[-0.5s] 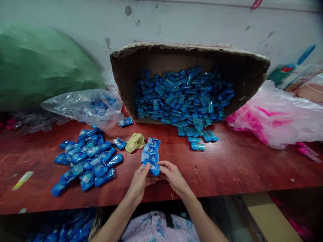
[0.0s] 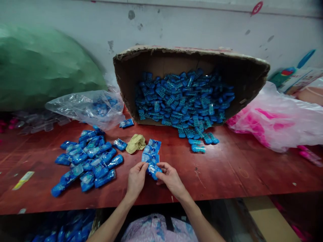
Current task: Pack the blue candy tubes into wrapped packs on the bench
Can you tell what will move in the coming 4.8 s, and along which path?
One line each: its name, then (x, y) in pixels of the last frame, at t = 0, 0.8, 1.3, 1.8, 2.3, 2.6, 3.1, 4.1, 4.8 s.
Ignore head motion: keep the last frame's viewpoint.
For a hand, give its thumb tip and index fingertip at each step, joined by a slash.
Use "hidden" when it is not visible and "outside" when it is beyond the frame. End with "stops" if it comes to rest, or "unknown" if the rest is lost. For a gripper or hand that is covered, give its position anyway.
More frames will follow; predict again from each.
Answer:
blue candy tube in printed sleeve: (153, 171) (151, 165) (151, 165) (153, 166) (153, 168) (152, 168) (153, 170) (150, 170) hidden
left hand: (148, 163)/(149, 168) (152, 161)/(152, 161) (150, 165)/(152, 157) (153, 164)/(155, 163) (153, 166)/(156, 162) (153, 164)/(156, 165) (155, 167)/(158, 167) (154, 166)/(157, 167) (140, 140)/(136, 136)
right hand: (155, 174)/(155, 166) (155, 173)/(154, 165) (159, 171)/(158, 165) (157, 174)/(158, 165) (157, 175)/(159, 161) (155, 173)/(158, 161) (158, 177)/(159, 161) (160, 169)/(155, 164) (161, 161)/(160, 160)

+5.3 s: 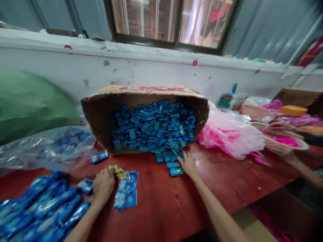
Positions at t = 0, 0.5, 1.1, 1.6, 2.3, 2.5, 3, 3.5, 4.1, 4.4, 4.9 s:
crumpled yellow cloth: (118, 172) hidden hidden hidden (108, 178) (108, 178) (108, 178) (108, 178) (107, 170) (101, 171) (108, 178)
bunch of blue candy tubes: (131, 128) (131, 128) (130, 132) (137, 138) (159, 153) (167, 159) (176, 170) (170, 171) (165, 179) stops
right hand: (180, 158)/(182, 152) (166, 160)/(163, 153) (125, 117)/(125, 113) (134, 128)/(133, 126) (155, 141)/(152, 138) (159, 145)/(156, 142) (174, 201)/(174, 178) (175, 187)/(170, 180) (111, 170)/(111, 171) (107, 170)/(106, 170) (125, 187)/(123, 184)

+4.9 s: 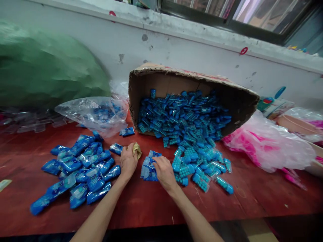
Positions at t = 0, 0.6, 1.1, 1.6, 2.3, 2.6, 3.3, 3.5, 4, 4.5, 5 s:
crumpled yellow cloth: (136, 150) (131, 154) (140, 150) (136, 154) stops
clear candy tube with blue cap: hidden (168, 158) (168, 158) (168, 158) (168, 158) (168, 158) (166, 158) (165, 158) (162, 171) (162, 177) (160, 179)
blue printed wrapper sleeve: (149, 173) (149, 173) (149, 173) (149, 172) (147, 174) (148, 181) (150, 177) (150, 177) (147, 179) (147, 177) (146, 177)
left hand: (137, 150)/(135, 144) (124, 154)/(122, 149) (139, 152)/(137, 146) (142, 177)/(139, 171) (148, 177)/(145, 174) (149, 176)/(149, 177) (145, 171)/(145, 180) (144, 171)/(143, 180) (148, 173)/(146, 179) (143, 170)/(144, 179) (143, 169)/(143, 179)
right hand: (153, 162)/(150, 158) (133, 152)/(135, 144) (145, 156)/(143, 153) (155, 175)/(153, 168) (153, 177)/(148, 172) (152, 178)/(150, 176) (162, 162)/(161, 157) (166, 160)/(163, 157) (162, 171)/(159, 166) (163, 176)/(161, 172) (161, 181)/(158, 171)

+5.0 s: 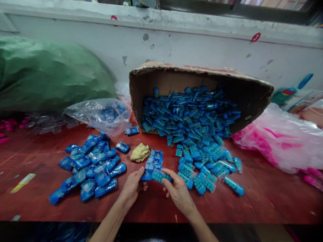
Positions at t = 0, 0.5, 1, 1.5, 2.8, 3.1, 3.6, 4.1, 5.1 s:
clear candy tube with blue cap: (161, 177) (160, 181) (157, 177) (154, 176) (157, 180) (160, 182) (162, 180) (158, 183) (157, 183)
blue printed wrapper sleeve: (149, 175) (150, 176) (153, 175) (153, 175) (156, 178) (157, 181) (161, 178) (157, 181) (156, 182)
left hand: (146, 167)/(146, 176) (145, 166)/(146, 174) (150, 168)/(152, 170) (152, 172)/(157, 167) (156, 177)/(160, 173) (158, 176)/(161, 176) (160, 180)/(161, 177) (155, 176)/(152, 169) (155, 179)/(158, 175)
right hand: (163, 179)/(160, 169) (162, 183)/(158, 174) (159, 179)/(159, 172) (162, 183)/(162, 166) (163, 189)/(163, 167) (163, 187)/(163, 169) (164, 186)/(163, 169) (162, 187)/(163, 173) (162, 189)/(165, 172)

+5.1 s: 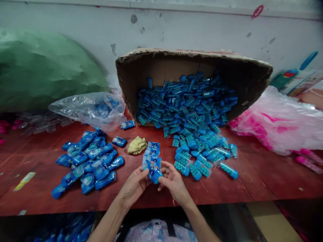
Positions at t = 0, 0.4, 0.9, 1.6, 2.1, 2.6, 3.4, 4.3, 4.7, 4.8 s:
clear candy tube with blue cap: (154, 173) (154, 175) (154, 177) (118, 156) stops
blue printed wrapper sleeve: (153, 172) (153, 175) (153, 177) (118, 156) stops
left hand: (151, 170)/(154, 166) (152, 171)/(154, 170) (154, 171)/(157, 172) (141, 143)/(139, 137) (140, 144)/(140, 138) (138, 146)/(139, 139) (139, 153)/(134, 144) (151, 161)/(151, 163) (146, 162)/(145, 163) (148, 161)/(148, 163)
right hand: (158, 179)/(161, 162) (160, 179)/(163, 162) (163, 178)/(162, 165) (155, 164)/(154, 155) (155, 162)/(155, 158) (145, 146)/(141, 136) (156, 161)/(154, 159) (157, 154)/(156, 164) (156, 159)/(156, 152) (157, 158)/(157, 152)

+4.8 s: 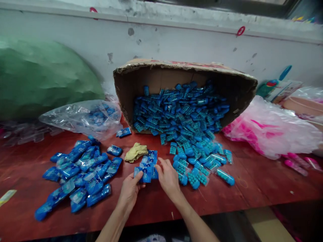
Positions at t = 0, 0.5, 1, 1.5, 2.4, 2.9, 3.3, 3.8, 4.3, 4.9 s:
blue printed wrapper sleeve: (143, 175) (149, 173) (152, 180) (150, 180) (152, 179) (149, 175) (149, 175) (150, 176) (153, 176) (156, 180)
clear candy tube with blue cap: (193, 180) (193, 180) (193, 180) (193, 180) (193, 180) (191, 177) (173, 180) (166, 185) (161, 181) (158, 183)
clear candy tube with blue cap: (181, 178) (181, 178) (181, 178) (181, 178) (181, 178) (181, 178) (166, 172) (165, 169) stops
left hand: (145, 171)/(145, 173) (153, 169)/(152, 170) (155, 175)/(154, 177) (154, 174)/(152, 176) (155, 173)/(155, 177) (148, 173)/(150, 180) (149, 172)/(150, 179) (150, 172)/(153, 181) (152, 173)/(154, 174) (156, 177)/(157, 176)
right hand: (155, 167)/(154, 160) (155, 170)/(157, 177) (157, 175)/(158, 181) (155, 177)/(154, 179) (157, 174)/(159, 183) (187, 177)/(188, 169) (172, 180)/(172, 170) (161, 189)/(163, 173) (155, 187)/(157, 174) (156, 197)/(157, 165)

